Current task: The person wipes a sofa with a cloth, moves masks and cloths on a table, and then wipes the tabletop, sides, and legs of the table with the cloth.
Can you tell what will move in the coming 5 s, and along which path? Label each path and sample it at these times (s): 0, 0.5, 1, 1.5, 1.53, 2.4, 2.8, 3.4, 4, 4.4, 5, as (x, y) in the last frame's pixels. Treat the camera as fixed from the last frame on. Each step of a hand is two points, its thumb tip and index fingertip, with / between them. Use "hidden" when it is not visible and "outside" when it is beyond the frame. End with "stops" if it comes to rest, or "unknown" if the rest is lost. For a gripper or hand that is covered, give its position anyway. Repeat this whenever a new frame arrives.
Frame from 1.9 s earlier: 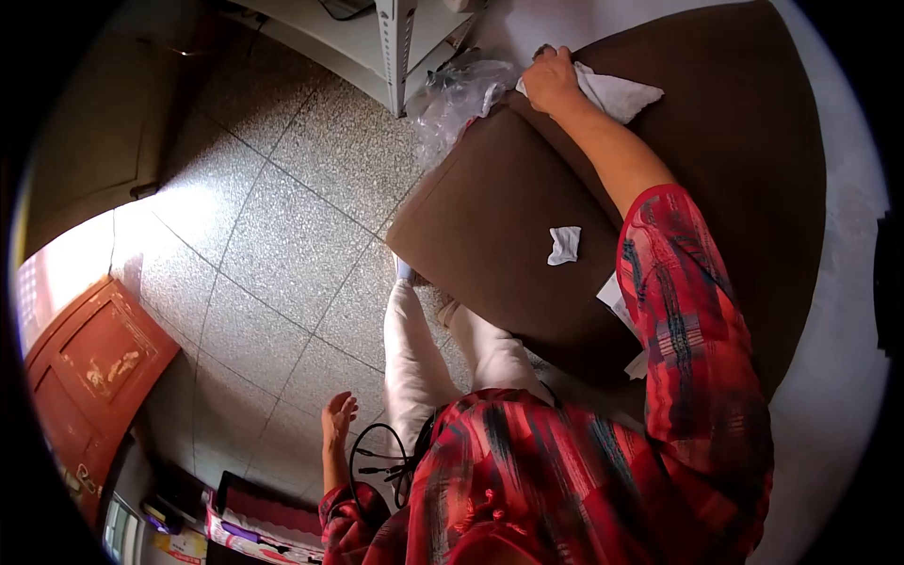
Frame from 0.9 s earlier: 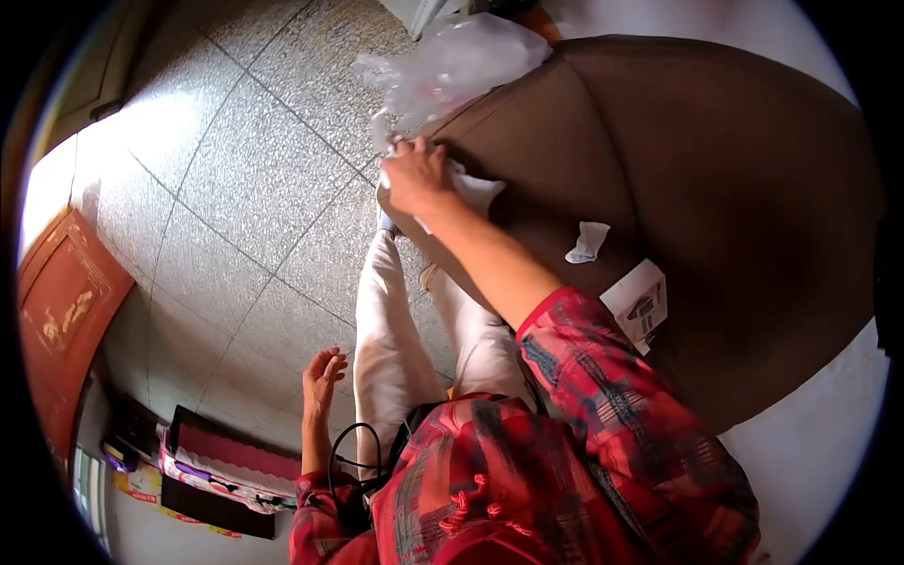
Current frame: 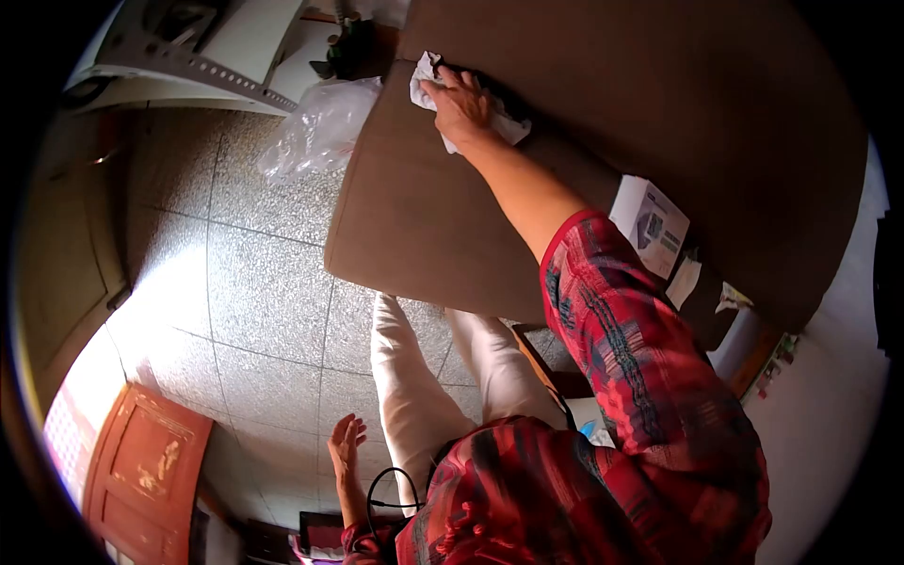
white wiping rag: (459, 103) (582, 149) outside (763, 196) (780, 206) hidden (826, 287) (837, 276) (849, 250) (824, 300) (796, 301)
left hand: (352, 422)/(353, 416) (359, 412)/(358, 403) (286, 413)/(287, 402) (263, 380)/(267, 368) (262, 380)/(266, 367) (311, 390)/(306, 375) (453, 437)/(440, 424) (507, 443)/(493, 432) (505, 416)/(491, 405) (535, 416)/(521, 406) (593, 448)/(585, 442)
right hand: (441, 104)/(424, 84) (630, 137)/(608, 122) outside (794, 213)/(789, 191) (805, 213)/(800, 196) unknown

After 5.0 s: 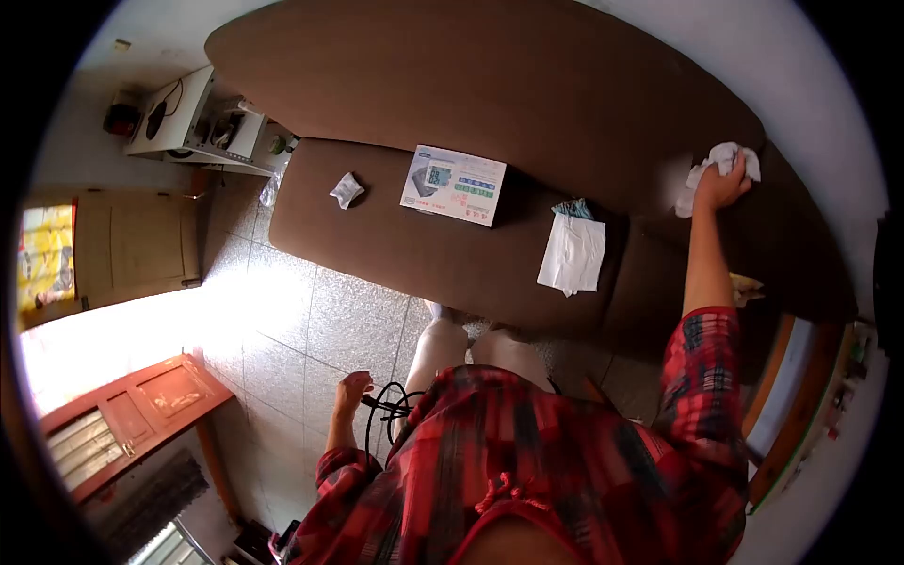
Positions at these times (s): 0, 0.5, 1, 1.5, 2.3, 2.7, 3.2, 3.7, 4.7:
white wiping rag: (715, 172) (602, 98) (322, 98) (284, 140) (316, 240) (351, 197) (321, 212) (411, 245) (640, 352)
small folded white cloth: (346, 189) (346, 189) (346, 189) (346, 189) (346, 189) (340, 175) (310, 183) stops
left hand: (367, 377)/(369, 374) (352, 365)/(356, 362) (306, 350)/(314, 352) (337, 370)/(345, 372) (330, 361)/(336, 361) (334, 366)/(340, 367) (338, 365)/(344, 366) (334, 353)/(341, 355) (453, 327)/(447, 322)
right hand: (719, 162)/(738, 148) (597, 93)/(612, 72) (334, 103)/(314, 107) (291, 139)/(281, 143) (308, 254)/(299, 255) (360, 196)/(344, 196) (310, 223)/(300, 219) (403, 252)/(390, 241) (642, 347)/(648, 340)

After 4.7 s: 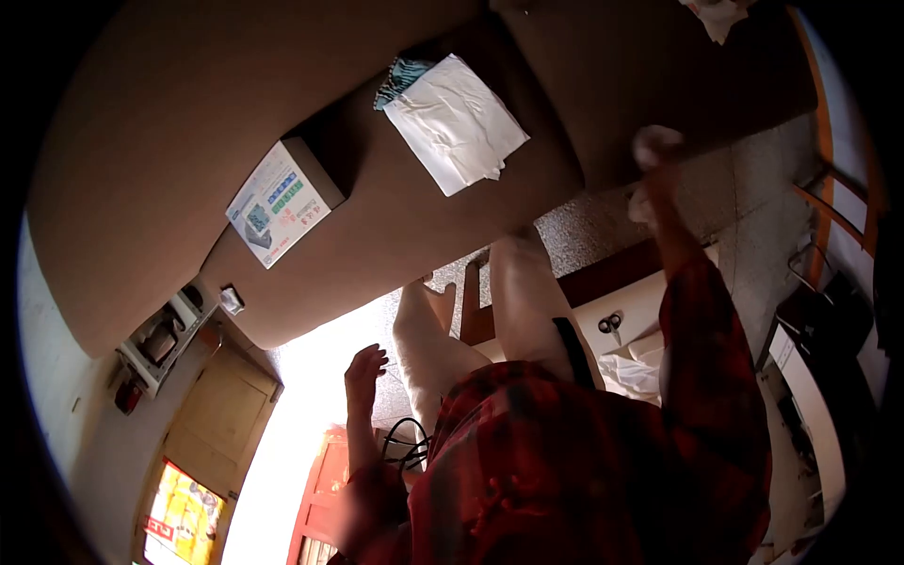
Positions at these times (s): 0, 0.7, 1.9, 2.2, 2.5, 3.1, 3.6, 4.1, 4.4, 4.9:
white wiping rag: (653, 167) (555, 194) (583, 86) (490, 66) (373, 129) (546, 22) (690, 191) (597, 21) (664, 40) (700, 159)
white and teal cloth stack: (452, 123) (452, 123) (462, 138) (411, 242) (379, 247) stops
left hand: (377, 355)/(376, 345) (416, 347)/(418, 339) (435, 146)/(429, 148) (390, 252)/(382, 251) (354, 258)/(343, 262) (377, 287)/(359, 297) (443, 245)/(423, 238) (487, 227)/(480, 218) (486, 233)/(483, 226) (457, 218)/(452, 213)
right hand: (651, 159)/(653, 142) (546, 187)/(561, 159) (585, 93)/(572, 62) (490, 85)/(461, 58) (360, 147)/(341, 152) (549, 32)/(514, 23) (694, 191)/(688, 184) (581, 26)/(563, 19) (648, 16)/(649, 5) (696, 152)/(704, 138)

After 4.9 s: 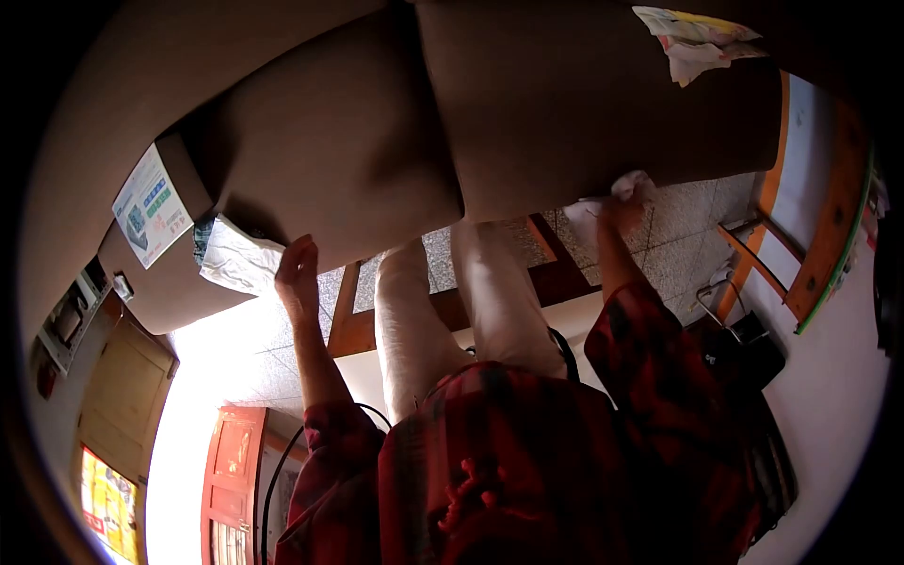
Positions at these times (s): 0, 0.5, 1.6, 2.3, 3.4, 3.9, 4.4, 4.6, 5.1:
white wiping rag: (613, 201) (437, 207) hidden hidden hidden hidden outside outside outside
left hand: (309, 248)/(306, 240) (262, 293)/(261, 283) (215, 426)/(213, 414) (208, 397)/(207, 383) (267, 451)/(255, 438) (286, 409)/(284, 393) (354, 363)/(353, 354) (376, 358)/(376, 349) (388, 367)/(385, 358)
right hand: (610, 193)/(624, 179) (434, 217)/(438, 186) unknown

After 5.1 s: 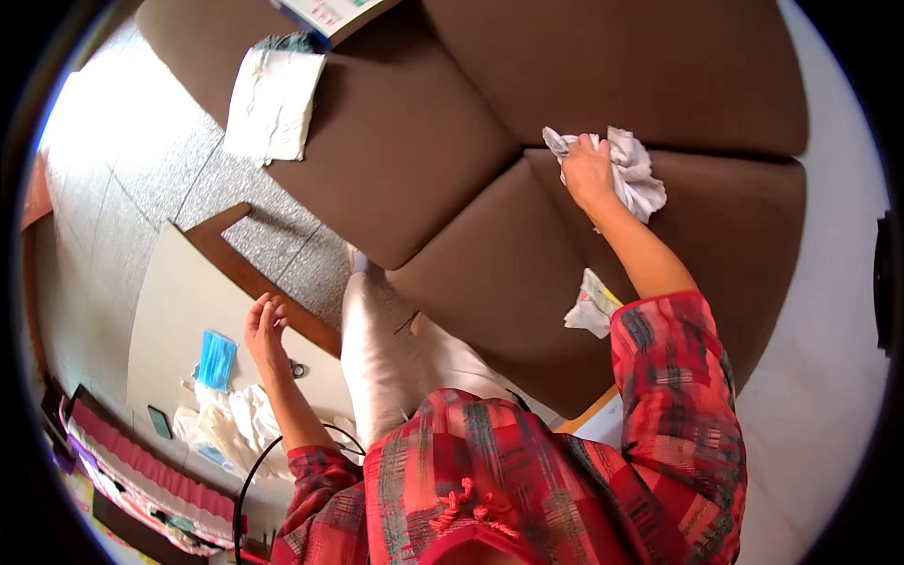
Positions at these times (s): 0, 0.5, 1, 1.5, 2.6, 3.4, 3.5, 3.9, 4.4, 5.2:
white wiping rag: (614, 169) (785, 251) (624, 242) (710, 268) (497, 310) (708, 320) (735, 320) (769, 286) (753, 346) (712, 419)
left hand: (267, 303)/(267, 295) (358, 302)/(354, 287) (390, 390)/(385, 378) (396, 365)/(392, 357) (396, 374)/(393, 368) unknown
right hand: (571, 170)/(571, 165) (768, 222)/(769, 212) (599, 239)/(599, 232) (715, 257)/(717, 240) (489, 319)/(471, 313) unknown

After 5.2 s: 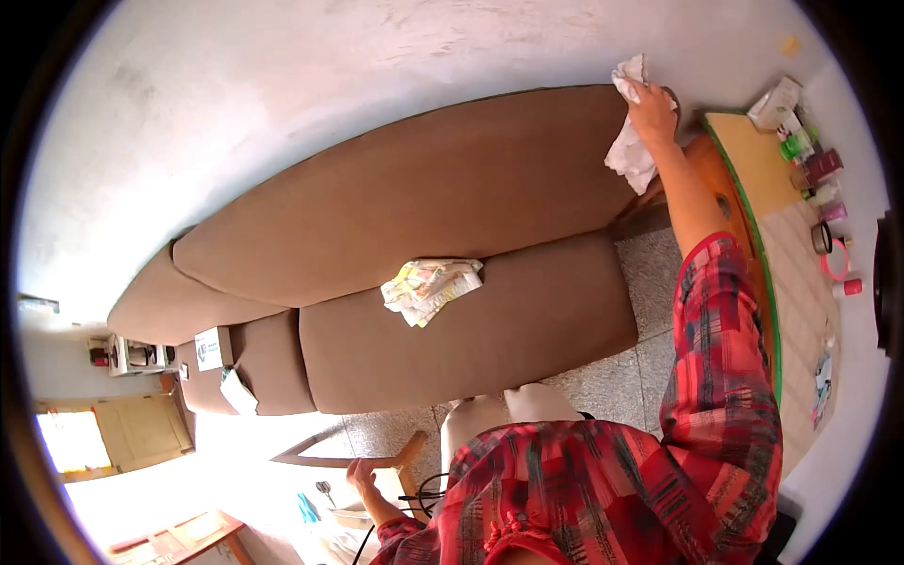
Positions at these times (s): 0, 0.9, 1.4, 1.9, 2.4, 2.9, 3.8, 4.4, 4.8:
white wiping rag: (636, 124) (632, 122) (638, 127) (537, 190) (310, 241) (257, 275) (414, 242) (587, 205) (568, 242)
yellow patterned towel: (429, 288) (429, 288) (429, 288) (429, 288) (429, 288) (429, 288) (429, 288) (429, 282) (421, 346)
left hand: (362, 461)/(358, 457) (364, 420)/(362, 416) (373, 415)/(371, 411) (370, 452)/(369, 450) (347, 455)/(348, 453) (354, 433)/(354, 430) (414, 326)/(411, 330) (421, 297)/(409, 313) (410, 377)/(392, 365)
right hand: (634, 102)/(625, 80) (620, 109)/(614, 85) (637, 105)/(636, 78) (543, 160)/(578, 156) (302, 254)/(292, 256) (257, 311)/(254, 307) (419, 262)/(419, 260) (581, 226)/(570, 227) (583, 219)/(585, 216)

